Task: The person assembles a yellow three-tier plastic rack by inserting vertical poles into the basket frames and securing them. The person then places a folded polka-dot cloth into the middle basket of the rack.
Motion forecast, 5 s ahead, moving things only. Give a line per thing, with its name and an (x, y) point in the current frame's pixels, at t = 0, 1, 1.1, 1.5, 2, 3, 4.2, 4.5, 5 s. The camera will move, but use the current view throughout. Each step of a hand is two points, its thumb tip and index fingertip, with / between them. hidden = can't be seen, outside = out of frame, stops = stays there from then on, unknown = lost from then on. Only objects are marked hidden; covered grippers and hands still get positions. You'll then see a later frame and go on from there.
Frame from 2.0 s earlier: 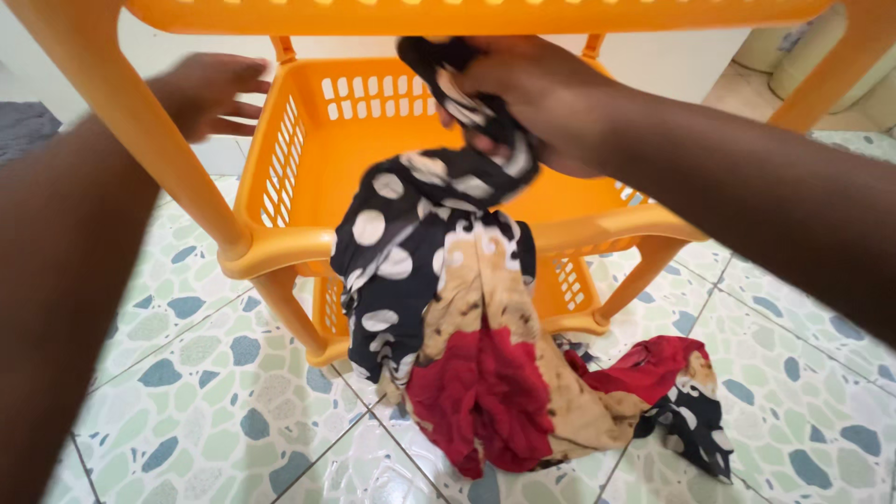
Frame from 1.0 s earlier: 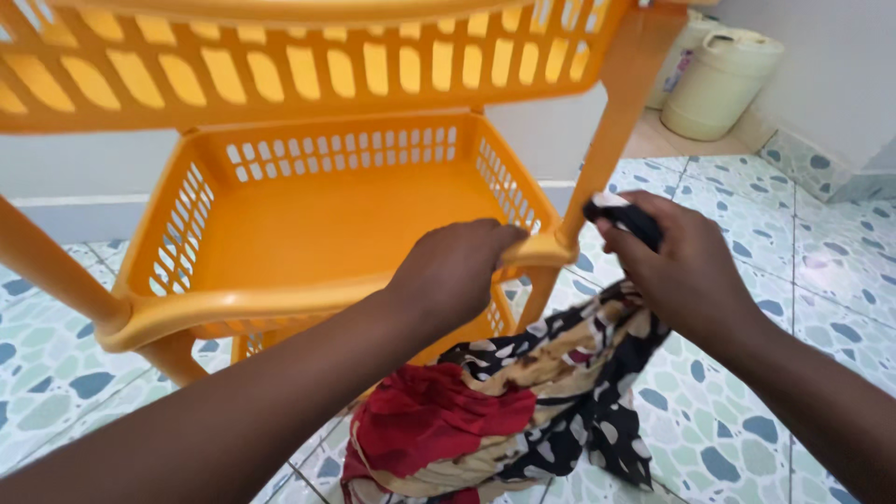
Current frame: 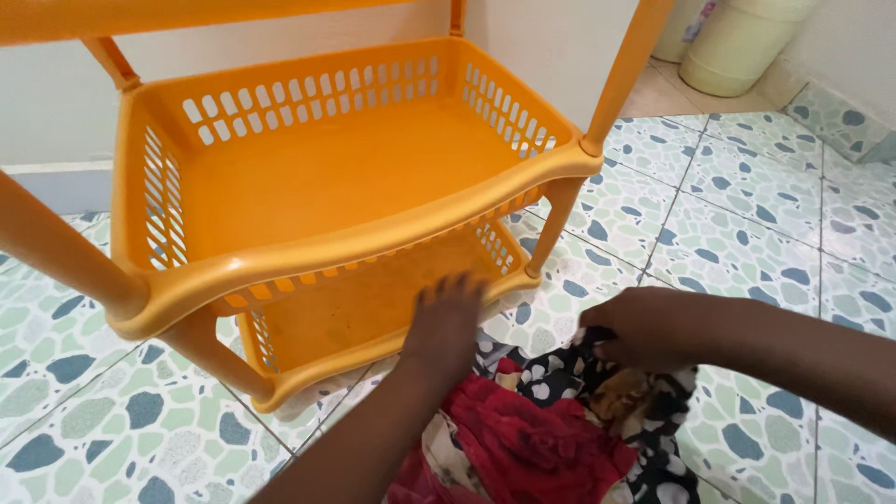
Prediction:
yellow three-tier plastic rack: (336, 175) (336, 175) (336, 175) (336, 175) (336, 175) (263, 120) (277, 139) (282, 142) (283, 129)
black polka-dot cloth with red and tan patches: (560, 427) (656, 375) (660, 365) (721, 383) (853, 338) stops
left hand: (472, 332)/(489, 288) (459, 330)/(452, 317) (489, 322)/(479, 311) (418, 244)/(402, 169) (332, 244)/(321, 177) outside outside outside outside
right hand: (605, 359)/(597, 344) (590, 375)/(585, 349) (597, 415)/(583, 385) (659, 298)/(662, 296) (501, 273)/(470, 163) outside outside outside outside

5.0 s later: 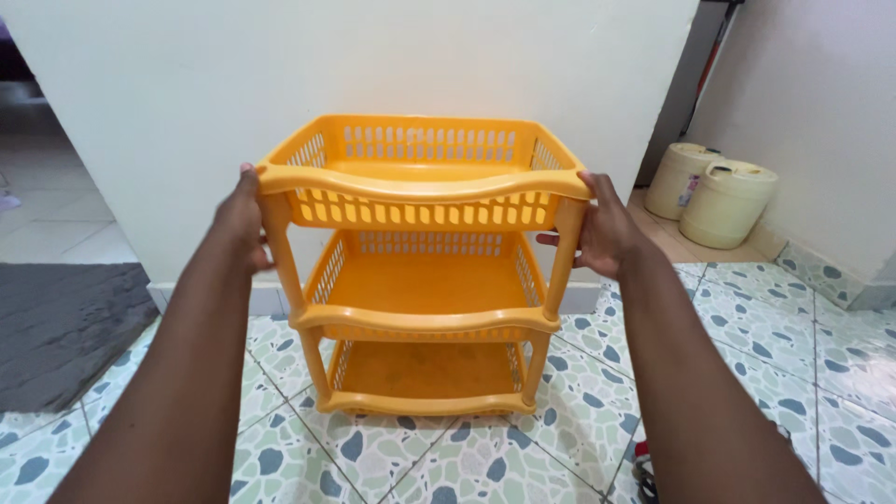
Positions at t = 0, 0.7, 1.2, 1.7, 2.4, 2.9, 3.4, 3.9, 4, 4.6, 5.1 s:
yellow three-tier plastic rack: (424, 277) (420, 308) (401, 302) (426, 316) (421, 312) (419, 308) (405, 311) (398, 304) (400, 304) (414, 304) (446, 314)
left hand: (250, 171)/(255, 184) (520, 221)/(490, 203) (443, 234)/(428, 183) (494, 180)/(495, 171) (486, 187)/(485, 174) (477, 177)/(484, 169) (470, 192)/(464, 172) (479, 199)/(471, 174) (477, 200)/(469, 176) (465, 196)/(463, 177) (476, 182)/(478, 180)
right hand: (585, 170)/(541, 199) (553, 232)/(555, 234) (499, 225)/(502, 235) (507, 232)/(507, 252) (497, 224)/(503, 239) (497, 219)/(499, 236) (481, 216)/(491, 233) (480, 236)/(486, 244) (480, 239)/(484, 245) (493, 227)/(489, 242) (521, 266)/(517, 257)

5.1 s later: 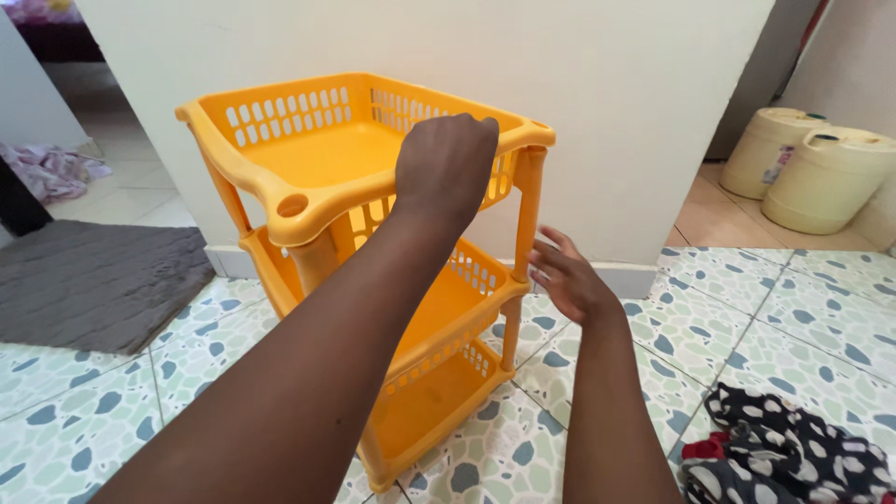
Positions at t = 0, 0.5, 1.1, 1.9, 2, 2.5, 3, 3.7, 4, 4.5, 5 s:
yellow three-tier plastic rack: (441, 301) (386, 289) (392, 284) (362, 280) (366, 282) (412, 270) (397, 273) (404, 278) (398, 279) (403, 275) (402, 267)
left hand: (472, 150)/(475, 148) (464, 339)/(481, 285) (486, 290)/(480, 311) (508, 285)/(502, 275) (525, 282)/(517, 271) (546, 368)/(539, 370) (505, 339)/(503, 282) (510, 297)/(497, 282) stops
right hand: (539, 249)/(537, 238) (496, 312)/(498, 312) (496, 315)/(501, 323) (492, 381)/(486, 381) (468, 435)/(459, 415) (517, 356)/(525, 342) (504, 341)/(536, 310) (515, 316)/(514, 321) (520, 309)/(522, 317) (514, 335)/(523, 341) (514, 316)/(513, 322)

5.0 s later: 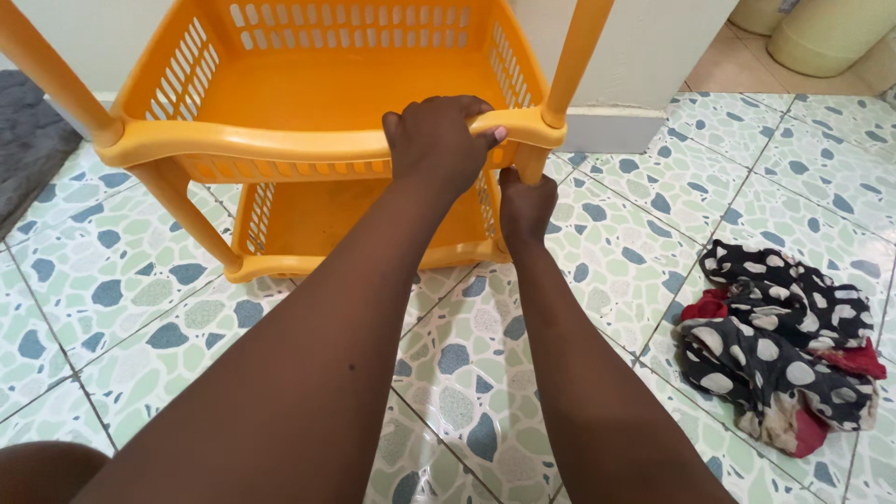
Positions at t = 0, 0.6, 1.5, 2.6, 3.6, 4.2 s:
yellow three-tier plastic rack: (343, 87) (405, 107) (363, 100) (357, 88) (390, 107) (393, 97)
left hand: (503, 134)/(483, 116) (344, 194)/(320, 229) (148, 65)/(195, 86) (198, 56)/(218, 84) (222, 92)/(226, 112) (207, 66)/(211, 100)
right hand: (506, 164)/(504, 174) (553, 161)/(555, 172) (167, 237)/(208, 237) (214, 207)/(233, 209) (228, 222)/(244, 236) (227, 231)/(255, 237)

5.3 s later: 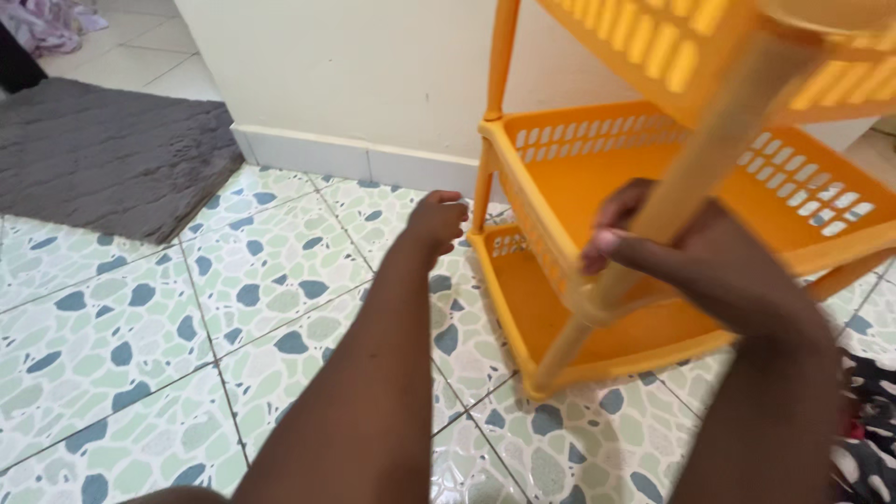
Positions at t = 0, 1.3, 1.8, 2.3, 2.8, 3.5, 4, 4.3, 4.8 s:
yellow three-tier plastic rack: (644, 182) (701, 205) (696, 239) (702, 237) (698, 211) outside outside (856, 121) outside
left hand: (467, 204)/(461, 197) (550, 150)/(540, 138) (559, 162)/(559, 152) (568, 168)/(571, 158) (550, 165)/(526, 158) (462, 58)/(462, 67) outside outside outside
right hand: (601, 238)/(602, 238) (495, 272)/(537, 247) (500, 222)/(506, 236) (501, 229)/(510, 231) (512, 226)/(505, 219) (484, 363)/(480, 323) outside outside outside

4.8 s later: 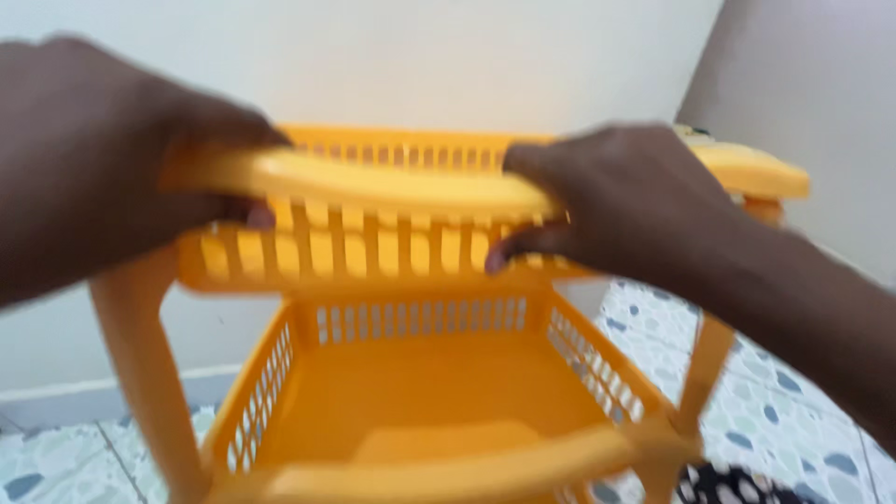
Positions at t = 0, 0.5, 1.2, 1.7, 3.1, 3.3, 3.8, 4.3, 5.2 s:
yellow three-tier plastic rack: (427, 371) (468, 144) hidden hidden hidden hidden hidden hidden hidden
left hand: (256, 225)/(265, 157) (144, 20)/outside unknown
right hand: (500, 268)/(528, 189) (577, 33)/outside unknown

